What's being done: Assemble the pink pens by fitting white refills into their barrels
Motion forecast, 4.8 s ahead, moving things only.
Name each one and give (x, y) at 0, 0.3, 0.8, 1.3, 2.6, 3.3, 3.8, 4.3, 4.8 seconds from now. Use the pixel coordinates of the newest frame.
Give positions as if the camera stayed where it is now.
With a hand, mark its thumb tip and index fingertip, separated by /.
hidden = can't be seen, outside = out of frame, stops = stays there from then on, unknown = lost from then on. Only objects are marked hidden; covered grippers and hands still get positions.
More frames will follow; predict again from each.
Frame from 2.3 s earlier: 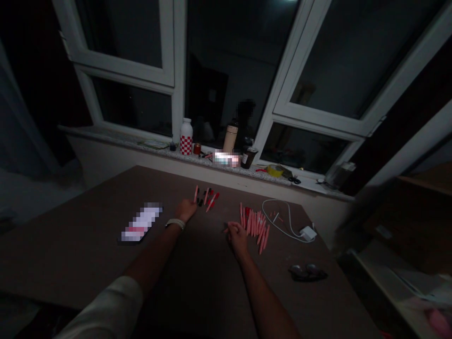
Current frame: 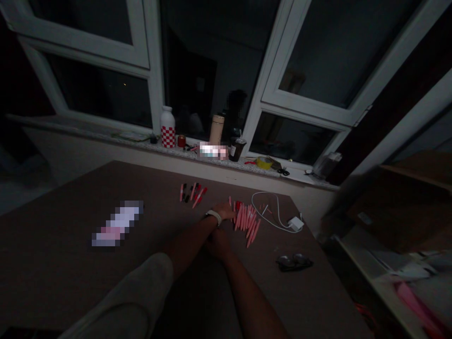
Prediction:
pink pen barrel: (230, 203) (229, 200) (221, 217) (226, 219) stops
left hand: (237, 209)/(234, 205) (231, 209)/(226, 210) (206, 224)/(207, 224) (208, 226)/(207, 227) (208, 226)/(210, 225) (207, 221)/(207, 225) (209, 221)/(207, 230) (207, 220)/(205, 231) (207, 223)/(207, 220)
right hand: (203, 238)/(199, 237) (204, 235)/(201, 238) (208, 223)/(209, 224) (214, 219)/(215, 225) (216, 220)/(214, 228) (217, 221)/(214, 226) (217, 219)/(214, 225) (215, 220)/(213, 228) (216, 220)/(214, 223)

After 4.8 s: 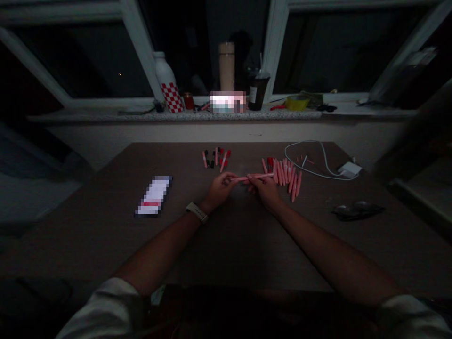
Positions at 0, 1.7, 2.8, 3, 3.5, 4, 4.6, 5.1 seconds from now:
right hand: (249, 176)/(246, 181) (249, 181)/(248, 179) (249, 182)/(254, 184) (249, 181)/(254, 184) (251, 180)/(252, 181) (253, 178)/(251, 178) (247, 182)/(250, 182) (244, 186)/(247, 185)

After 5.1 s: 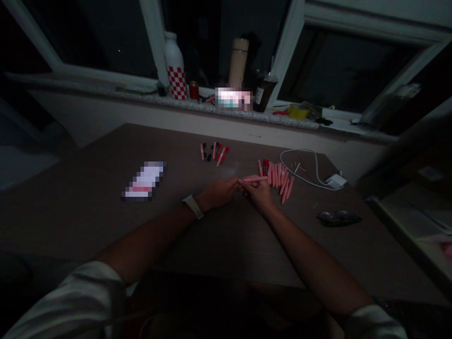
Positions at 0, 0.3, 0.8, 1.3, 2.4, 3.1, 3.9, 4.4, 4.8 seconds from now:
pink pen barrel: (254, 179) (256, 178) (255, 179) (258, 178) (260, 175) stops
right hand: (240, 182)/(242, 181) (246, 176)/(243, 179) (246, 177)/(242, 182) (249, 175)/(248, 178) (253, 174)/(265, 164) (252, 176)/(270, 158) (253, 175)/(273, 158) (253, 174)/(272, 159) (255, 171)/(256, 174)

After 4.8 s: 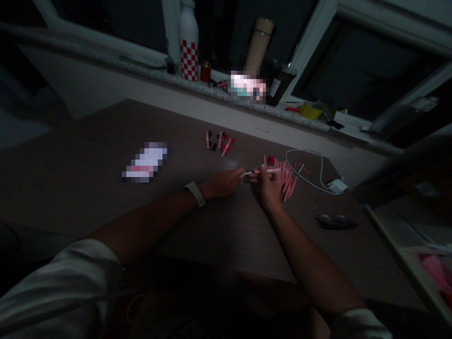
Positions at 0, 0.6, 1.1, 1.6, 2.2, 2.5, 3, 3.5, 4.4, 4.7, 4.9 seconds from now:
pink pen barrel: (269, 170) (262, 172) (258, 170) (256, 172) hidden hidden hidden hidden (260, 171) stops
white pen refill: (248, 173) (240, 163) (238, 160) (244, 168) (242, 166) (248, 174) (284, 258) (276, 247) (233, 163) stops
small pink pen tip piece: hidden (236, 181) (236, 181) (236, 181) (242, 178) (250, 176) (252, 173) (252, 174) (246, 175) stops
left hand: (244, 177)/(243, 180) (238, 166)/(238, 173) (236, 163)/(236, 170) (241, 171)/(239, 176) (240, 169)/(240, 174) (249, 180)/(246, 182) (278, 294)/(285, 274) (270, 256)/(268, 251) (249, 176)/(234, 173) stops
right hand: (262, 166)/(263, 169) (254, 170)/(260, 169) (253, 171)/(250, 174) (252, 174)/(250, 176) (237, 181)/(239, 182) (245, 177)/(244, 178) (252, 173)/(252, 175) (252, 173)/(252, 174) (256, 170)/(256, 168) (251, 172)/(253, 172) (251, 172)/(252, 172)

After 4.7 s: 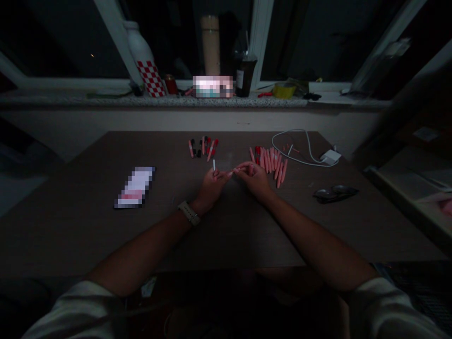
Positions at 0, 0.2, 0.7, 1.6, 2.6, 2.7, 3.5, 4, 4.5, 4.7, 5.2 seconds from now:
pink pen barrel: (244, 167) (244, 167) (245, 167) (243, 172) (242, 172) (242, 172) (241, 175) (234, 175) (231, 172) stops
right hand: (234, 170)/(237, 169) (235, 170)/(237, 169) (236, 170)/(238, 168) (235, 174)/(234, 173) (233, 175)/(236, 174) (234, 175)/(236, 174) (231, 178)/(232, 179) (234, 174)/(232, 183) (236, 172)/(235, 181) (236, 171)/(235, 179) (233, 175)/(232, 183)

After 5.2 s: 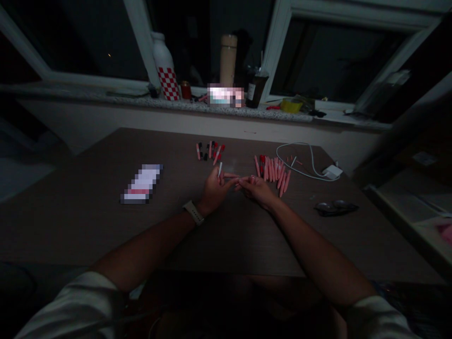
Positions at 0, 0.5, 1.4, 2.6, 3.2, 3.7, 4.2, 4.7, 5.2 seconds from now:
pink pen barrel: (237, 177) (247, 176) (247, 180) (250, 173) (250, 174) (248, 178) (248, 181) (248, 175) (244, 176)
white pen refill: (220, 169) (227, 173) (230, 175) (237, 179) (237, 179) (234, 177) (238, 181) (234, 178) (225, 172)
left hand: (239, 178)/(226, 178) (240, 182)/(234, 180) (240, 188)/(233, 183) (237, 181)/(234, 188) (235, 183)/(234, 187) (237, 181)/(237, 180) (239, 183)/(241, 181) (236, 179)/(239, 175) (237, 177)/(234, 175)
right hand: (239, 180)/(237, 188) (241, 175)/(242, 179) (241, 182)/(243, 185) (247, 173)/(247, 172) (243, 176)/(243, 176) (241, 177)/(242, 184) (239, 181)/(243, 188) (249, 168)/(246, 180) (249, 168)/(246, 176)

